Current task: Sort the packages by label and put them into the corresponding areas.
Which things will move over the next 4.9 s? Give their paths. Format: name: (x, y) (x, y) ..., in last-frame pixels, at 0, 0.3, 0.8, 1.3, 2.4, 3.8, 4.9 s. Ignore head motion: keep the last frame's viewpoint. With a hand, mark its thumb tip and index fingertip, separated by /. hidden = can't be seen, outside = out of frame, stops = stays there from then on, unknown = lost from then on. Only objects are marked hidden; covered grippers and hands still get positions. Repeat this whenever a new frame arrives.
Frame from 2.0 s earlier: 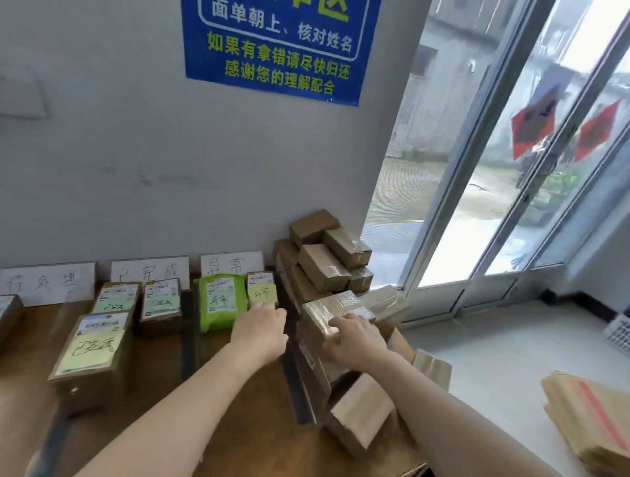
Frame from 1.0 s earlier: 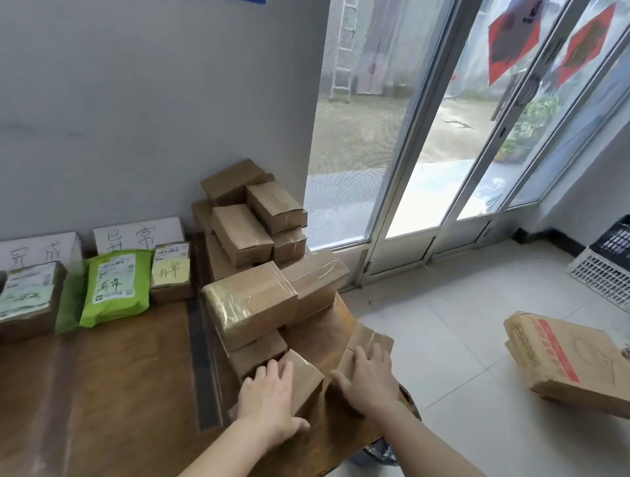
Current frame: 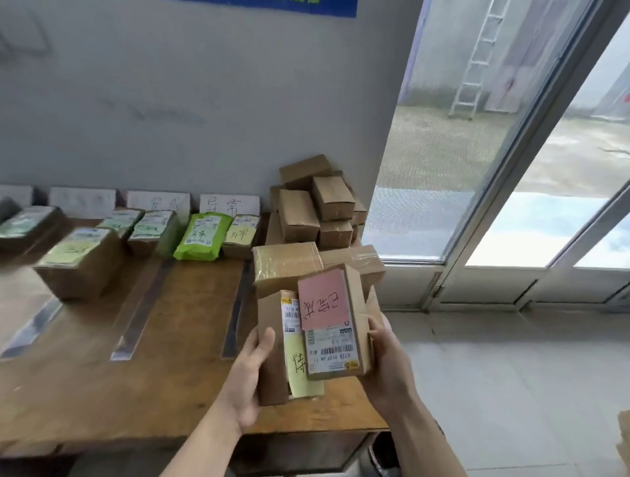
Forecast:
cardboard box with yellow 待处理 note: (285, 346) (233, 351) (49, 361) outside (8, 261) outside (67, 227)
cardboard box with pink 已完成 note: (333, 322) (287, 322) (148, 369) outside (107, 255) (132, 267) (132, 267)
left hand: (284, 328)/(283, 322) (252, 365)/(225, 334) (16, 382)/(64, 339) outside outside/(3, 253) outside (20, 240)/(30, 232)
right hand: (364, 324)/(342, 312) (296, 340)/(303, 314) (168, 363)/(170, 320) outside/(27, 269) (111, 257)/(138, 252) outside (66, 229)/(85, 226)

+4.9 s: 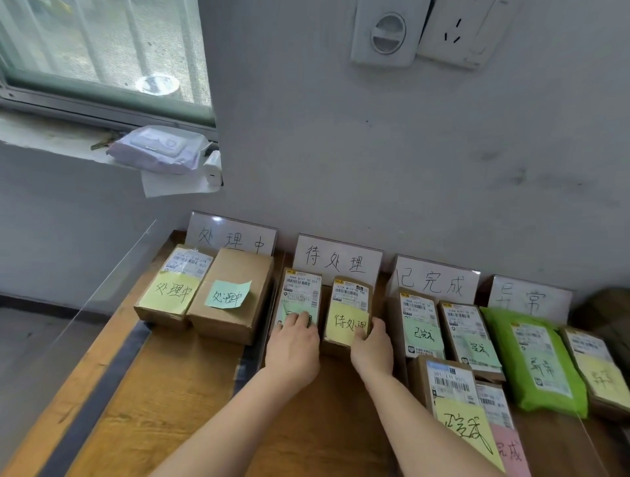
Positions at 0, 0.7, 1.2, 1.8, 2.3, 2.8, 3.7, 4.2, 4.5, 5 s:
left hand: (315, 344)/(313, 322) (360, 347)/(362, 312) outside outside outside outside outside outside outside outside
right hand: (361, 327)/(371, 317) (403, 364)/(415, 325) outside outside outside outside outside outside outside outside

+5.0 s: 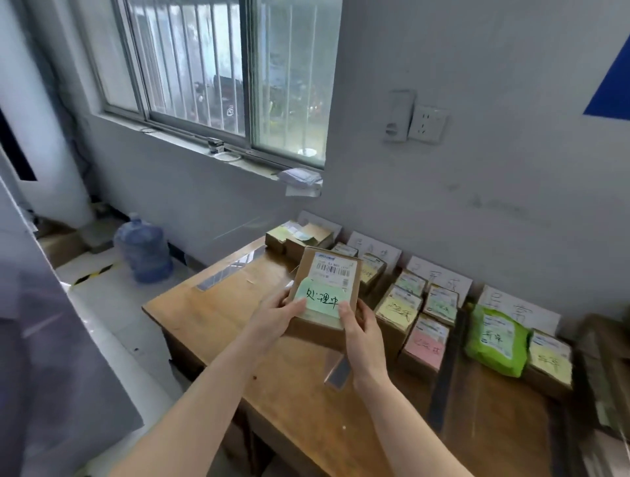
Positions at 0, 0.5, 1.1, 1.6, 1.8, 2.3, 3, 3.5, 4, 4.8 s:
large taped box with green 处理中 note: (324, 294) (268, 246) (256, 243) (258, 245) (259, 244) (255, 244) (255, 244) hidden hidden hidden
left hand: (307, 300)/(305, 290) (250, 244)/(249, 248) (241, 242)/(239, 239) (251, 251)/(249, 239) (252, 250)/(248, 234) (257, 245)/(264, 229) (349, 277)/(359, 268) (489, 397)/(490, 375) outside outside
right hand: (342, 301)/(352, 295) (281, 248)/(286, 247) (261, 248)/(265, 251) (258, 252)/(266, 255) (258, 254)/(266, 256) (271, 250)/(282, 246) (379, 308)/(399, 304) (551, 468)/(586, 463) outside outside

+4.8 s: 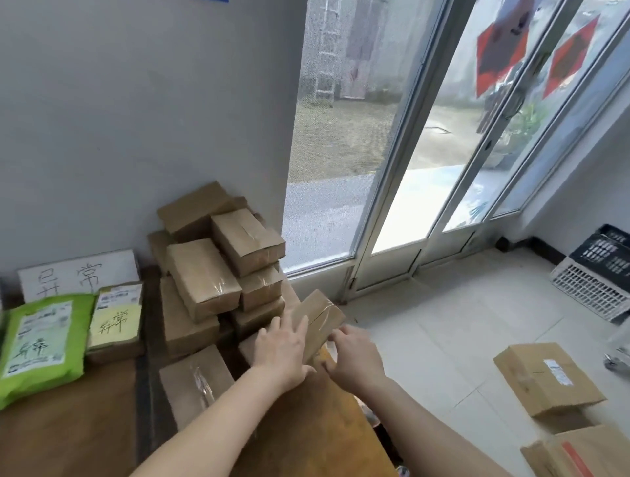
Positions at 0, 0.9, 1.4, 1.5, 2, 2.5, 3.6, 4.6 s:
cardboard box with green 已完成 note: (313, 323) (239, 374) (227, 386) (226, 398) (238, 399) (263, 392) (166, 373) outside
cardboard box with pink 待处理 note: (252, 349) (281, 351) (295, 373) (296, 379) (299, 381) (304, 385) (246, 361) outside
left hand: (316, 362)/(305, 308) (224, 387)/(232, 366) (184, 385)/(220, 390) (189, 377)/(215, 400) (227, 323)/(222, 378) (277, 394)/(261, 378) (148, 387)/(162, 366) outside
right hand: (319, 355)/(325, 339) (289, 376)/(281, 324) (296, 353)/(299, 374) (301, 354)/(301, 382) (285, 372)/(294, 352) (284, 357)/(300, 364) (256, 367)/(249, 334) outside

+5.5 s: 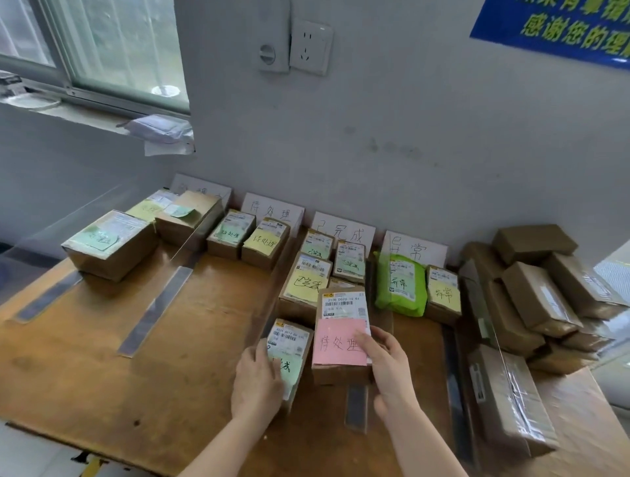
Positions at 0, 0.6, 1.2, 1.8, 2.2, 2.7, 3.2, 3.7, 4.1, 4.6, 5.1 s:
cardboard box with pink 待处理 note: (343, 332) (324, 327) (222, 264) (211, 270) stops
left hand: (281, 355)/(263, 334) (291, 362)/(292, 328) (214, 280)/(194, 253) (204, 285)/(200, 267) (200, 291)/(198, 266) (216, 272)/(224, 252) (297, 276)/(307, 262) (470, 378)/(463, 354) (586, 407)/(576, 379) (598, 335)/(580, 315) (593, 325)/(552, 285)
right hand: (351, 335)/(363, 327) (335, 327)/(347, 316) (231, 269)/(246, 257) (213, 283)/(225, 280) (211, 286)/(225, 276) (235, 268)/(248, 250) (340, 300)/(354, 279) (507, 416)/(520, 387) (605, 439)/(616, 416) outside (589, 295)/(603, 286)

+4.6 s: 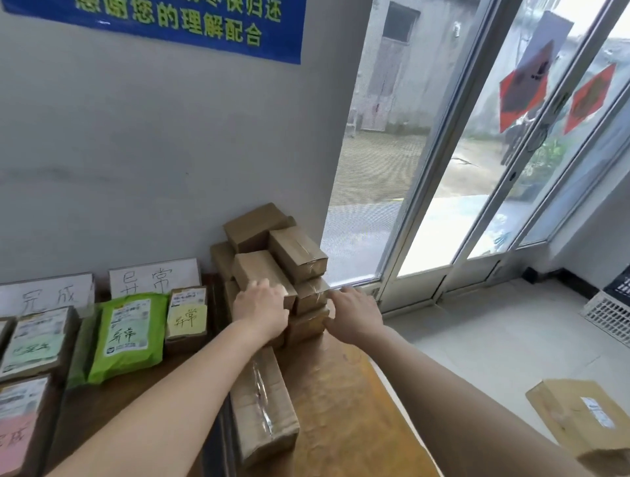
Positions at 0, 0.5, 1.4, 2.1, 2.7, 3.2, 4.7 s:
cardboard box with pink 待处理 note: (262, 274) (262, 272) (265, 267) (268, 285) (233, 284) (222, 302) outside
small cardboard box with green 处理中 note: (297, 253) (295, 247) (294, 244) (296, 249) (305, 246) (290, 246) outside
left hand: (290, 305)/(280, 290) (303, 289)/(268, 265) (282, 255)/(257, 266) (268, 259)/(264, 264) (220, 267)/(201, 276) (231, 317)/(206, 314) outside
right hand: (323, 317)/(328, 296) (292, 264)/(307, 248) (316, 254)/(302, 248) (305, 258)/(302, 260) (326, 253)/(316, 256) (309, 259)/(306, 257) outside

